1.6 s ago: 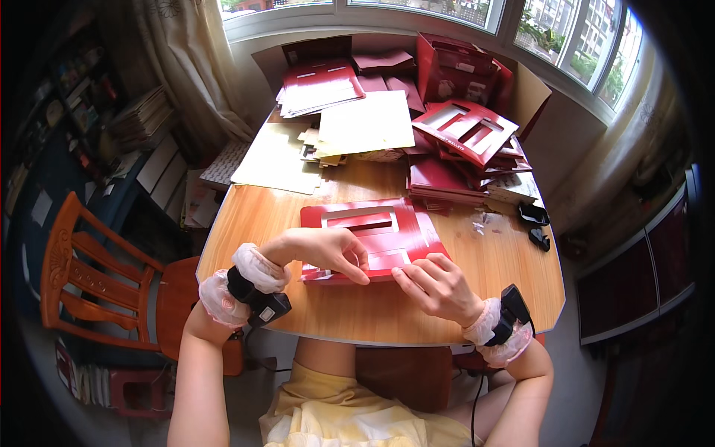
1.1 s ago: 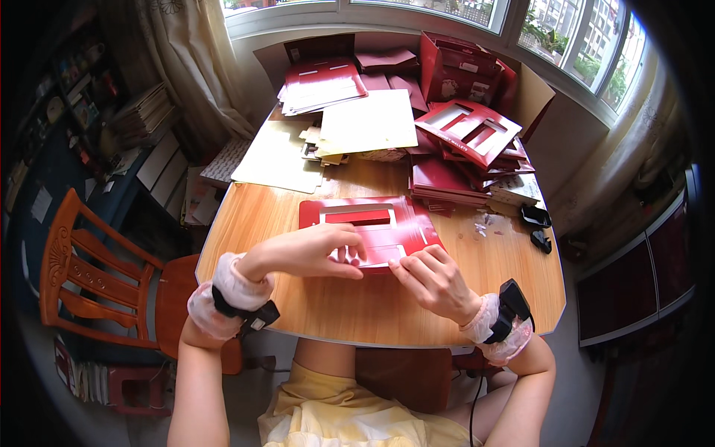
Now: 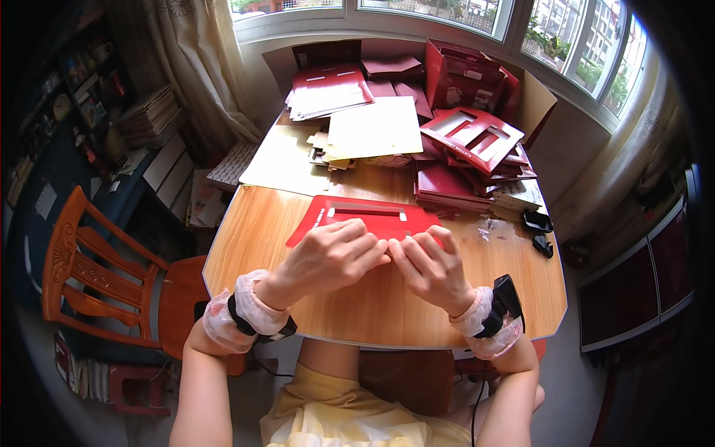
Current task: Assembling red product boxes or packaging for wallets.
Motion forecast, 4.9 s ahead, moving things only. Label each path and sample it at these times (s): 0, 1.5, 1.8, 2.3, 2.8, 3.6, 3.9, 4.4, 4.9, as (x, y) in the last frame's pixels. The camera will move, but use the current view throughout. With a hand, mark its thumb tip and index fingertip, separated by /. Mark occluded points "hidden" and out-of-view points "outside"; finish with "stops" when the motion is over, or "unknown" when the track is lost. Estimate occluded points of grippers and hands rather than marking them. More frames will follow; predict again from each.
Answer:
red cardboard wallet box: (369, 227) (383, 227) (382, 225) (380, 224) (380, 233) (381, 227) (387, 231) (375, 226) (353, 223)
left hand: (376, 260)/(380, 243) (373, 247)/(374, 242) (365, 248)/(375, 235) (352, 244)/(371, 228) (357, 258)/(374, 241) (335, 244)/(345, 233) (356, 253)/(370, 242) (349, 247)/(358, 238) (332, 252)/(339, 245)
right hand: (404, 253)/(396, 239) (408, 255)/(396, 237) (408, 254)/(397, 236) (409, 251)/(400, 238) (399, 255)/(390, 239) (399, 253)/(399, 236) (398, 256)/(394, 239) (408, 252)/(407, 238) (416, 249)/(413, 237)

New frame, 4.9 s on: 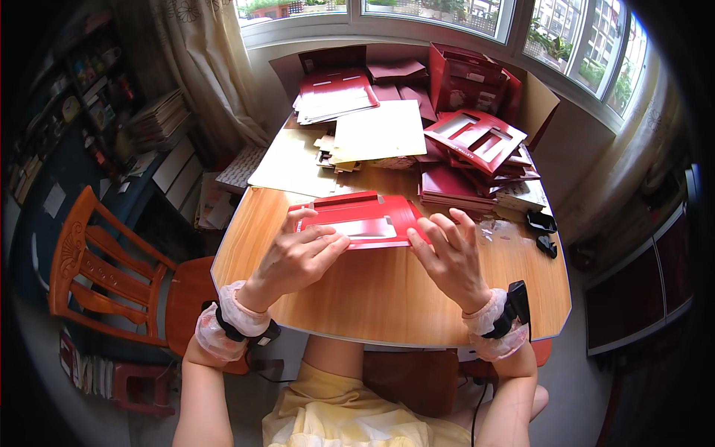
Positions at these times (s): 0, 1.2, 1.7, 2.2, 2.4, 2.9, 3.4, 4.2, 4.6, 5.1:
red cardboard wallet box: (360, 221) (376, 223) (371, 229) (408, 254) (412, 256) (411, 259) (412, 251) (408, 260) (403, 261) (410, 261)
left hand: (339, 250)/(346, 242) (291, 225)/(304, 219) (324, 222)/(327, 198) (362, 214)/(366, 190) (363, 218)/(368, 193) (365, 209)/(372, 197) (366, 204)/(368, 187) (363, 199)/(364, 203) (368, 206)/(370, 204) (374, 206)/(375, 209)
right hand: (422, 247)/(418, 235) (398, 256)/(397, 242) (432, 224)/(442, 202) (442, 213)/(453, 182) (446, 213)/(457, 184) (450, 212)/(456, 199) (458, 209)/(472, 197) (448, 216)/(459, 195) (444, 222)/(451, 199) (438, 213)/(441, 192)

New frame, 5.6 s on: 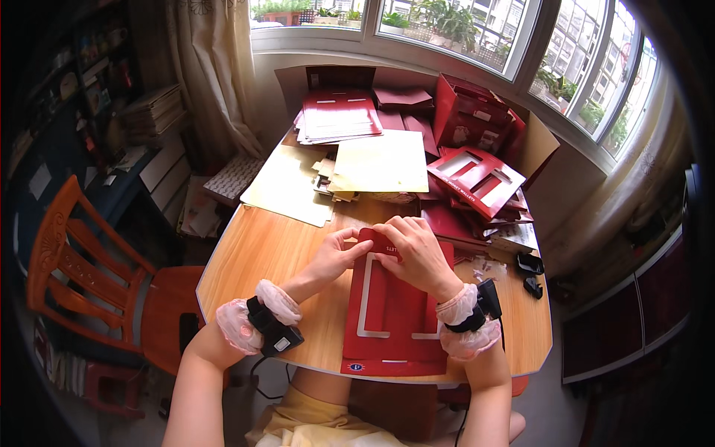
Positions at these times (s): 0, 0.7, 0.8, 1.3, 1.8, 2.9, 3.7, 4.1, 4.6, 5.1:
red cardboard wallet box: (398, 302) (400, 307) (396, 308) (391, 311) (382, 302) (385, 298) (379, 313) (377, 310) (383, 300) (388, 324)
left hand: (371, 242)/(371, 242) (378, 257)/(379, 243) (378, 258)/(378, 243) (376, 258)/(375, 241) (365, 247)/(363, 231) (361, 241)/(360, 227) (366, 253)/(367, 251) (364, 248)/(364, 248) (361, 238)/(362, 238) (379, 268)/(375, 268)
right hand: (380, 256)/(379, 229) (386, 257)/(386, 235) (385, 259)/(386, 239) (383, 261)/(387, 239) (407, 268)/(403, 238) (418, 257)/(415, 240) (404, 268)/(402, 251) (412, 266)/(414, 255) (415, 244)/(415, 238) (401, 250)/(400, 253)

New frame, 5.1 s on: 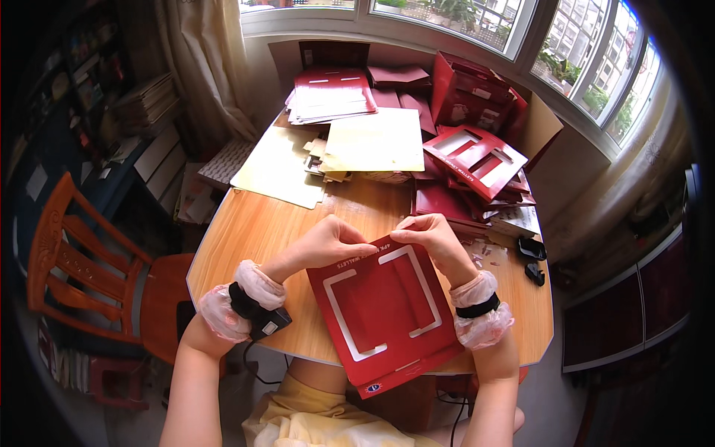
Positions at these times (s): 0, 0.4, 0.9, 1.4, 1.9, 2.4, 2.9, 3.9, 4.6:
red cardboard wallet box: (381, 310) (370, 306) (387, 293) (390, 281) (368, 278) (380, 288) (365, 290) (375, 307) (388, 309)
left hand: (371, 251)/(367, 251) (365, 246)/(359, 250) (340, 235)/(340, 240) (336, 224)/(342, 222) (333, 212)/(338, 207) (338, 225)/(340, 224) (335, 215)/(334, 214) (354, 226)/(351, 232) (368, 257)/(367, 235)
right hand: (394, 232)/(393, 235) (390, 233)/(389, 239) (410, 220)/(409, 225) (417, 212)/(416, 217) (416, 221)/(416, 220) (421, 220)/(421, 226) (421, 238)/(422, 244) (366, 252)/(367, 230) (376, 250)/(373, 228)

